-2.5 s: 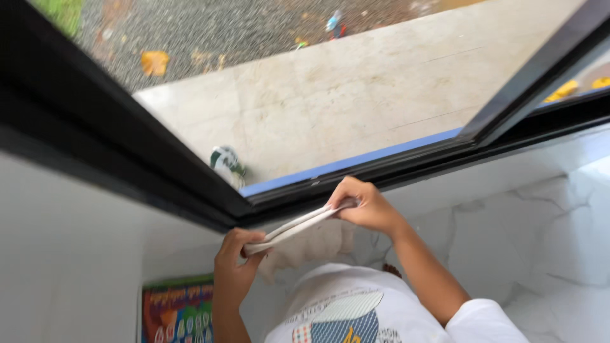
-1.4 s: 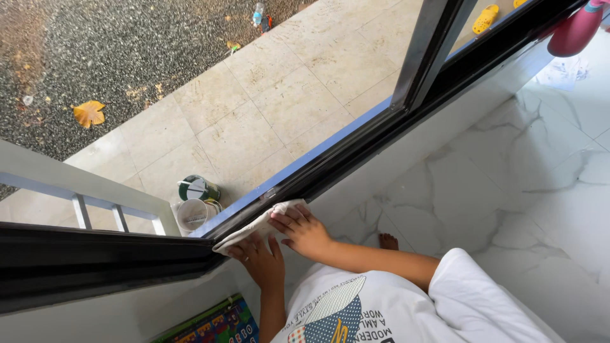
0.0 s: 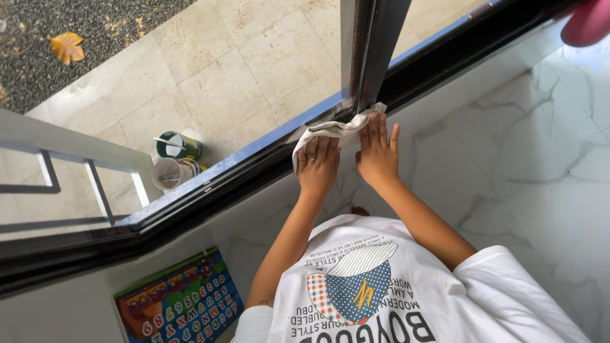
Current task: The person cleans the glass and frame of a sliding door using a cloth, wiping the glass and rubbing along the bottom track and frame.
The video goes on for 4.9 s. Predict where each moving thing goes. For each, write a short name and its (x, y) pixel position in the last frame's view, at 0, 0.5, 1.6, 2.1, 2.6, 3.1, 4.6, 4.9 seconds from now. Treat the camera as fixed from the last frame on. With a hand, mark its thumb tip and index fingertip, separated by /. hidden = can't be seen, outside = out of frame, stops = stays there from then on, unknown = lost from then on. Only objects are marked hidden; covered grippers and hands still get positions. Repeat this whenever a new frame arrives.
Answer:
off-white cleaning cloth: (335, 131) (323, 139) (169, 206) (223, 156) (285, 107) (255, 87) (23, 189) outside
left hand: (341, 152)/(339, 135) (327, 165)/(320, 150) (185, 218)/(146, 212) (235, 176)/(214, 162) (294, 133)/(284, 114) (263, 126)/(248, 96) (62, 222)/outside (18, 206)/outside
right hand: (366, 155)/(364, 122) (329, 168)/(340, 137) (181, 219)/(163, 204) (237, 171)/(233, 145) (295, 127)/(317, 95) (268, 111)/(301, 70) (81, 216)/(41, 179) (67, 202)/(2, 158)

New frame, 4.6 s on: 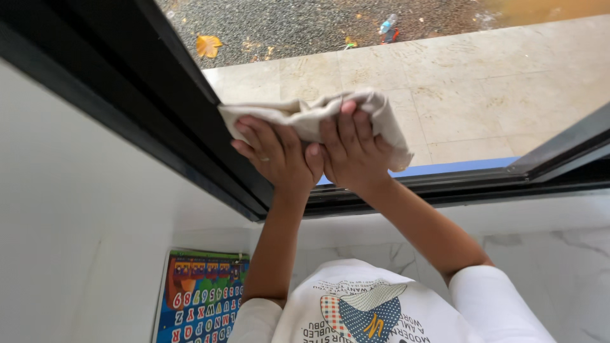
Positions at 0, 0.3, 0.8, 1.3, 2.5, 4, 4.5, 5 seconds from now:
off-white cleaning cloth: (315, 120) (334, 103) (434, 81) (573, 59) (207, 40) (580, 63) (472, 181) (446, 190)
left hand: (322, 154)/(278, 119) (351, 128)/(291, 94) (452, 119)/(417, 73) (587, 102)/(606, 41) (187, 71)/(109, 16) (574, 112)/(594, 57) (468, 202)/(492, 188) (435, 214)/(449, 205)
right hand: (317, 157)/(322, 120) (352, 141)/(360, 95) (446, 115)/(497, 81) (536, 112)/(592, 101) (205, 85)/(197, 11) (543, 115)/(595, 85) (497, 190)/(481, 176) (435, 211)/(451, 199)

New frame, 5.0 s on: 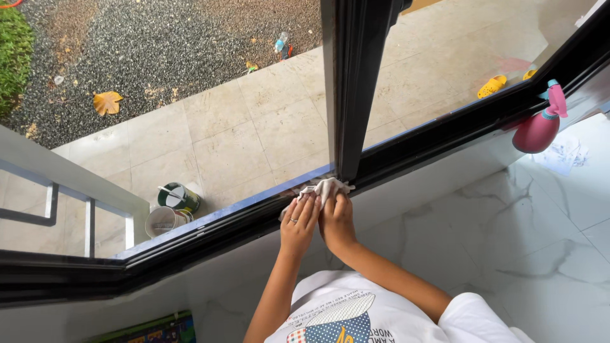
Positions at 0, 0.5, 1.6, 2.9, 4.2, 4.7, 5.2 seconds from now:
off-white cleaning cloth: (321, 191) (248, 224) (149, 266) (146, 320) (138, 315) (132, 331) (159, 305)
left hand: (314, 216)/(322, 205) (244, 247)/(249, 238) (140, 281)/(148, 275) (128, 318)/(141, 324) (143, 321)/(134, 318) (144, 320)/(131, 317) (139, 311)/(137, 304)
right hand: (324, 211)/(331, 197) (260, 235)/(257, 229) (163, 278)/(153, 266) (149, 305)/(164, 292) (126, 326)/(128, 316) (116, 329)/(108, 324) (156, 301)/(152, 294)

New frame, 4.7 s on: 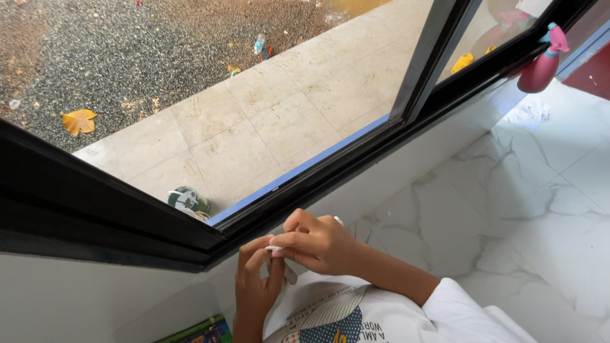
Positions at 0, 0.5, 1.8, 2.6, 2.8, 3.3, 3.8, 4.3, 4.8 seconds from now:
off-white cleaning cloth: (284, 262) (298, 238) (268, 217) (269, 214) (276, 206) (288, 198) (287, 199) (287, 199) (282, 202)
left hand: (278, 259)/(271, 255) (261, 259)/(258, 253) (243, 235)/(248, 235) (276, 232)/(260, 219) (285, 227)/(272, 212) (297, 218)/(285, 203) (293, 219)/(285, 203) (291, 219)/(284, 204) (287, 223)/(277, 209)
right hand: (280, 255)/(273, 250) (315, 220)/(313, 212) (276, 242)/(282, 216) (271, 235)/(279, 204) (280, 224)/(290, 195) (291, 214)/(304, 186) (287, 213)/(303, 187) (286, 213)/(301, 187) (280, 218)/(292, 192)

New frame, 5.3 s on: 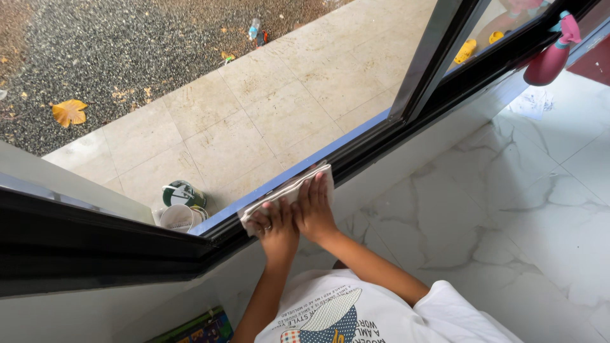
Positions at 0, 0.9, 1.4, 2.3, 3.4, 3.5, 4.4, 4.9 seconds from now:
off-white cleaning cloth: (288, 195) (372, 134) (330, 160) (264, 185) (392, 93) (392, 93) (324, 94) (232, 135)
left hand: (293, 216)/(285, 201) (375, 153)/(388, 136) (324, 184)/(329, 166) (283, 200)/(255, 191) (402, 112)/(405, 90) (401, 114)/(404, 92) (338, 118)/(334, 90) (256, 159)/(236, 129)
right hand: (292, 209)/(304, 183) (381, 144)/(405, 119) (324, 172)/(348, 145) (276, 202)/(270, 174) (402, 109)/(418, 73) (401, 112)/(417, 75) (335, 119)/(354, 65) (253, 161)/(256, 104)

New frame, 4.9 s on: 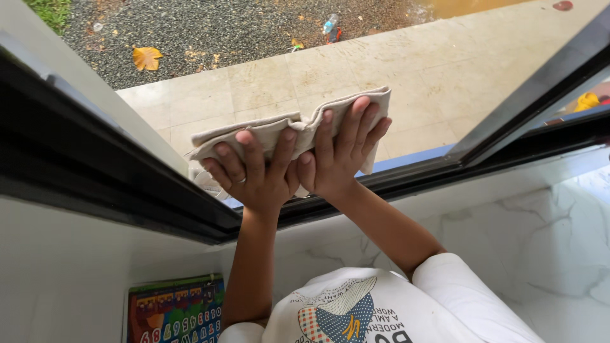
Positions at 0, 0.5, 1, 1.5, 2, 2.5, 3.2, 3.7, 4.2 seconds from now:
off-white cleaning cloth: (294, 135) (267, 146) (411, 71) (527, 61) outside outside (197, 46) outside outside
left hand: (307, 163)/(299, 131) (294, 164)/(260, 136) (426, 108)/(403, 68) (538, 98)/(551, 57) outside outside (221, 109)/(146, 42) outside outside
right hand: (303, 164)/(325, 115) (288, 170)/(284, 129) (432, 106)/(456, 51) (547, 91)/(600, 47) (595, 4)/outside outside (228, 106)/(191, 18) outside unknown

